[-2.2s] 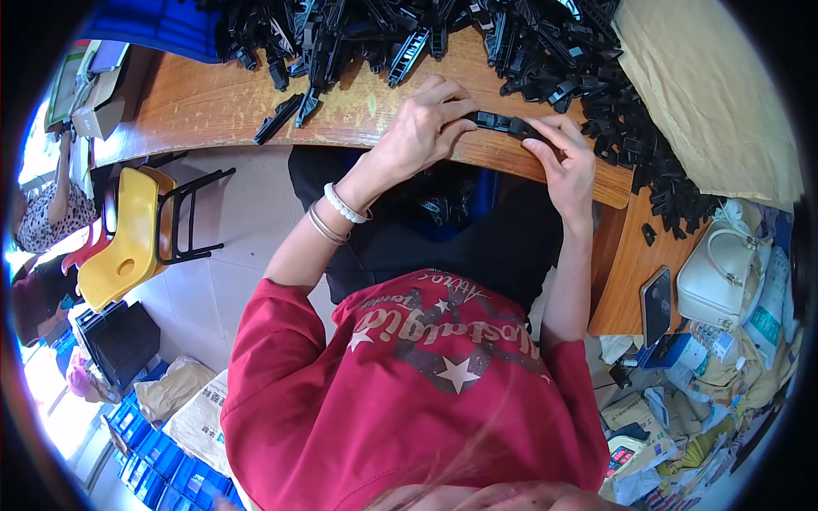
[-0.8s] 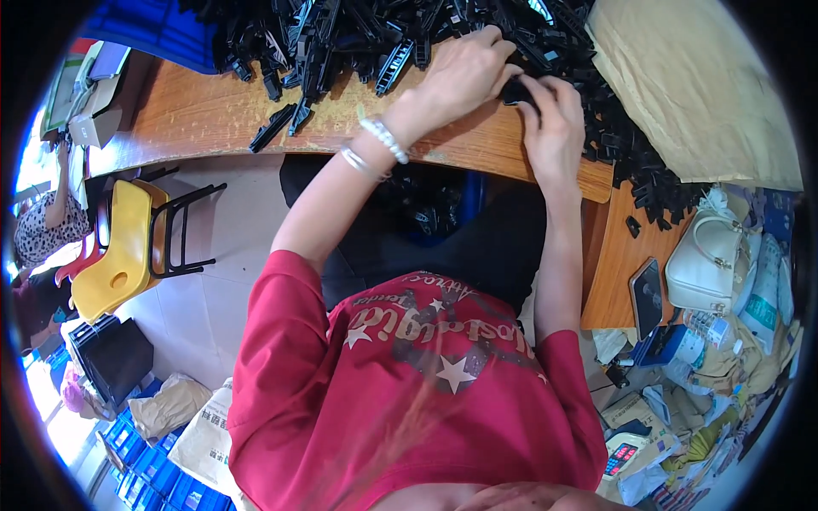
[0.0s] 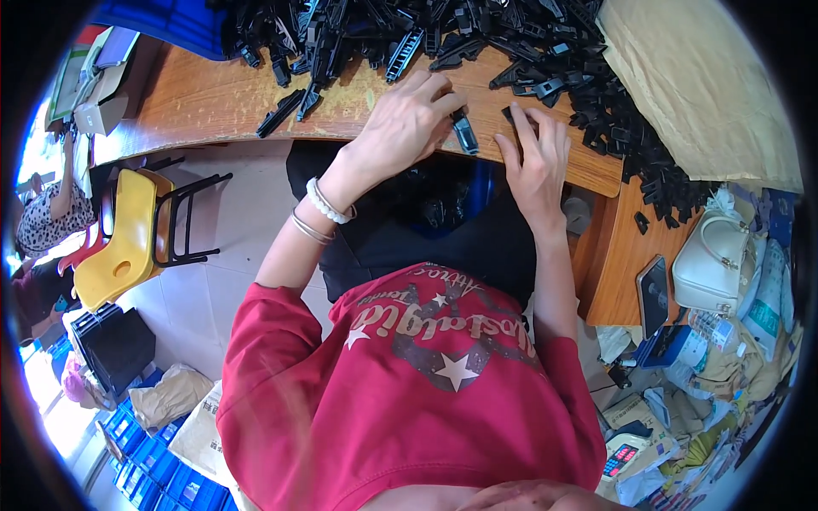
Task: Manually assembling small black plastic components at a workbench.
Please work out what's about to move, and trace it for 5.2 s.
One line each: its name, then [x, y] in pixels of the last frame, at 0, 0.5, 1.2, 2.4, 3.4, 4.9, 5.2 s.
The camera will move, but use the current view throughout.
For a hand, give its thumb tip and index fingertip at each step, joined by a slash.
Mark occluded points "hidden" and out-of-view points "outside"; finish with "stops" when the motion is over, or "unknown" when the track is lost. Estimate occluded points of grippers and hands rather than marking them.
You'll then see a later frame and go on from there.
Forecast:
long black plastic body: [461, 128] [481, 130] hidden hidden hidden hidden hidden
small black plastic cap: hidden hidden hidden [505, 107] [517, 129] hidden hidden
left hand: [443, 122]/[462, 100] [466, 133]/[465, 115] [490, 138]/[474, 109] [455, 141]/[461, 122] [453, 129]/[456, 111] [459, 127]/[464, 109] [466, 136]/[470, 114]
right hand: [509, 131]/[514, 106] [513, 137]/[513, 120] [513, 146]/[510, 137] [501, 149]/[503, 127] [519, 142]/[525, 127] [505, 140]/[510, 123] [493, 136]/[492, 119]

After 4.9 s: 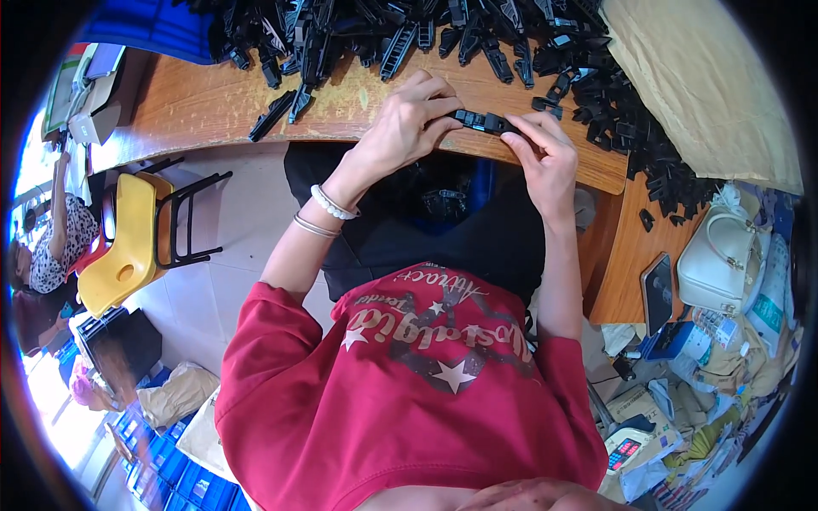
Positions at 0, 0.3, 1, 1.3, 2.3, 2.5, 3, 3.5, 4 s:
long black plastic body: [497, 61] [497, 61] [497, 56] [491, 118] [486, 119] [480, 122] hidden hidden hidden
small black plastic cap: [547, 107] [547, 107] [545, 108] [542, 129] [518, 128] [499, 127] hidden hidden hidden
long black plastic body: hidden hidden hidden hidden [471, 42] [471, 42] [468, 66] [464, 91] [478, 121]
small black plastic cap: hidden hidden hidden hidden hidden hidden hidden [542, 92] [514, 131]
left hand: [457, 124]/[462, 105] [465, 133]/[468, 109] [501, 100]/[516, 81] [477, 117]/[488, 88] [471, 123]/[477, 105] [474, 128]/[481, 110] [479, 63]/[479, 35] [457, 111]/[446, 93] [459, 127]/[462, 108]
right hand: [505, 136]/[510, 119] [492, 132]/[491, 115] [536, 118]/[545, 102] [538, 137]/[546, 124] [524, 138]/[529, 119] [502, 141]/[505, 121] [520, 117]/[524, 110] [531, 103]/[548, 78] [520, 139]/[525, 124]

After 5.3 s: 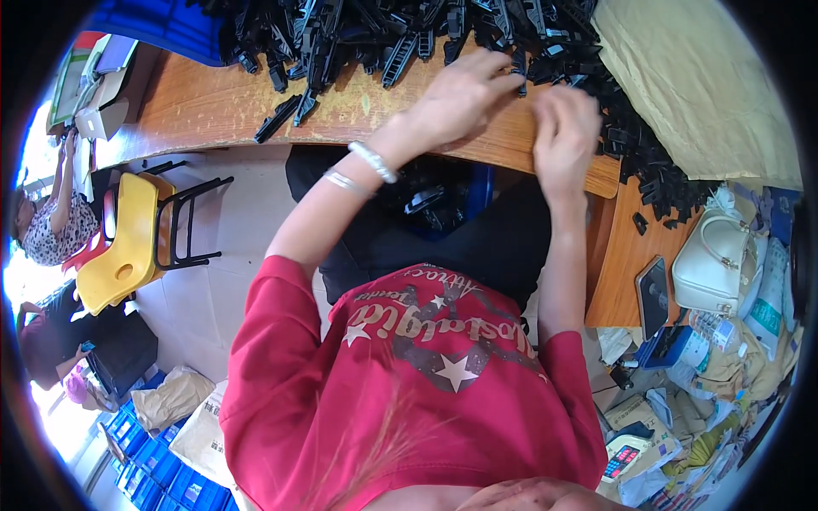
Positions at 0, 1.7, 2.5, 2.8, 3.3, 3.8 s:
long black plastic body: hidden [471, 128] [459, 183] hidden hidden hidden
small black plastic cap: hidden [504, 123] [485, 182] hidden hidden hidden
long black plastic body: [277, 118] [277, 118] [277, 118] [283, 113] [397, 102] [426, 100]
left hand: [502, 97]/[519, 83] [454, 133]/[457, 112] [397, 142]/[389, 123] [280, 124]/[270, 113] [437, 142]/[422, 127] [452, 137]/[447, 126]
right hand: [540, 105]/[540, 96] [502, 137]/[495, 114] [491, 184]/[489, 168] [566, 141]/[571, 126] [548, 110]/[556, 93] [546, 102]/[550, 83]

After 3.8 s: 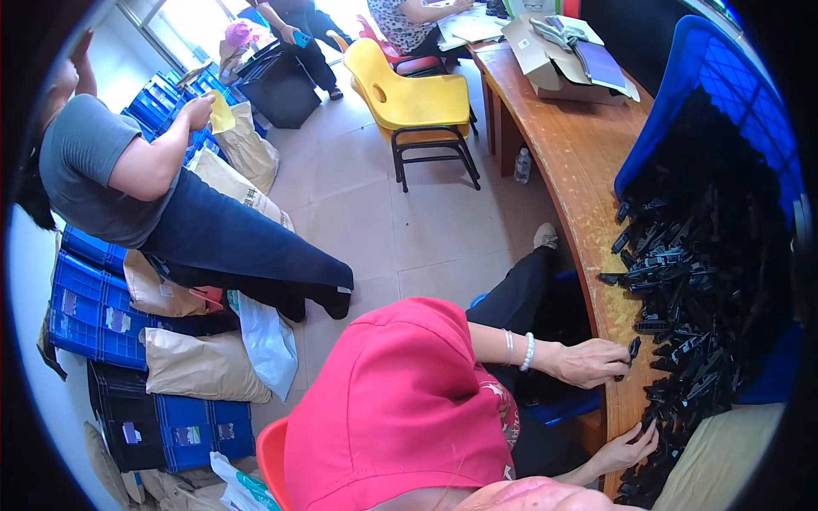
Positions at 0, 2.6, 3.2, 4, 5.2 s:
long black plastic body: [631, 354] [621, 348] [617, 360] [597, 372] hidden
small black plastic cap: hidden hidden [636, 429] [610, 387] hidden
long black plastic body: [655, 327] [655, 327] [655, 327] [655, 327] [620, 387]
left hand: [611, 381]/[618, 375] [223, 508]/[169, 508] [609, 364]/[631, 365] [604, 376]/[621, 368] [602, 380]/[616, 374]
right hand: [645, 425]/[658, 420] [634, 416]/[644, 419] [631, 425]/[641, 428] [601, 396]/[616, 391] [610, 412]/[622, 409]

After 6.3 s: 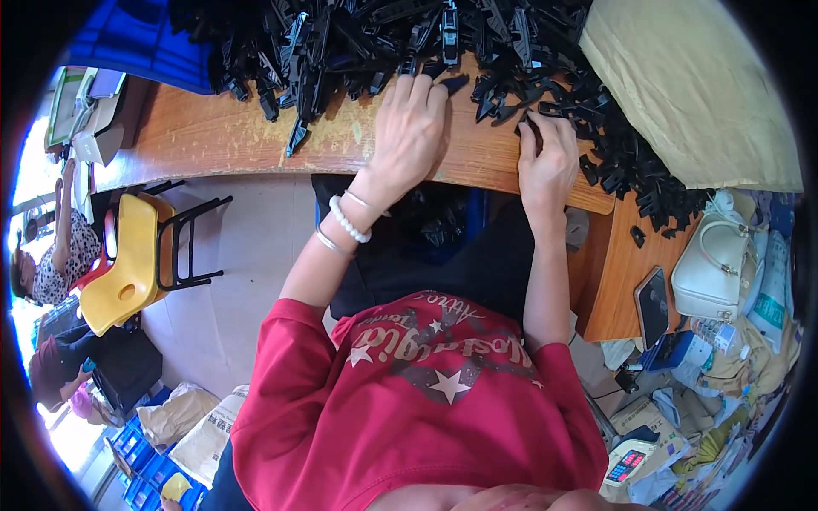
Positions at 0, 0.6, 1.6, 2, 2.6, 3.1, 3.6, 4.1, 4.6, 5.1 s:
long black plastic body: [447, 87] [432, 138] [455, 152] [444, 187] hidden hidden hidden hidden hidden hidden
small black plastic cap: [525, 124] [543, 137] [485, 160] [470, 185] hidden hidden hidden hidden hidden hidden
long black plastic body: hidden hidden [429, 73] [429, 73] [437, 122] [457, 160] [452, 157] [446, 160] hidden hidden
small black plastic cap: hidden hidden [504, 118] [504, 118] [492, 141] [513, 141] [489, 156] [468, 160] hidden hidden
long black plastic body: hidden hidden hidden hidden [443, 44] [443, 44] [443, 44] [443, 44] [439, 73] [435, 103]
left hand: [435, 115]/[440, 98] [417, 151]/[439, 124] [434, 152]/[440, 134] [447, 162]/[450, 141] [424, 140]/[421, 129] [435, 167]/[435, 148] [439, 171]/[441, 151] [444, 172]/[451, 153] [437, 72]/[445, 33] [443, 138]/[448, 113]
right hand: [522, 127]/[530, 113] [556, 134]/[541, 116] [485, 174]/[490, 152] [476, 193]/[475, 174] [487, 148]/[493, 130] [513, 147]/[500, 129] [486, 169]/[487, 145] [476, 168]/[472, 150] [498, 118]/[496, 98] [495, 107]/[505, 102]

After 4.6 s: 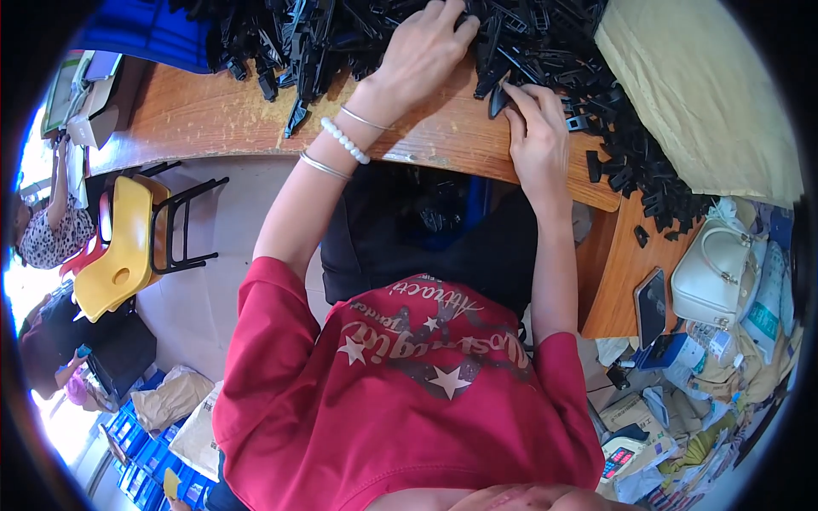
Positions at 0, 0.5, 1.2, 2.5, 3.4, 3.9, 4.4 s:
long black plastic body: [455, 56] [448, 87] [466, 147] hidden hidden hidden hidden
small black plastic cap: [498, 100] [511, 96] [500, 153] hidden hidden hidden hidden
long black plastic body: hidden hidden hidden [483, 81] [486, 78] [496, 134] [474, 136]
small black plastic cap: [576, 123] [576, 123] [576, 123] [576, 123] [570, 125] [543, 127] [491, 138]
left hand: [450, 55]/[462, 16] [453, 123]/[461, 97] [453, 156]/[456, 135] [451, 138]/[450, 119] [470, 93]/[487, 74] [481, 134]/[496, 113] [475, 146]/[482, 127]
right hand: [511, 107]/[510, 86] [508, 95]/[518, 91] [501, 156]/[495, 136] [505, 153]/[506, 129] [579, 128]/[584, 119] [542, 133]/[552, 117] [499, 152]/[503, 131]

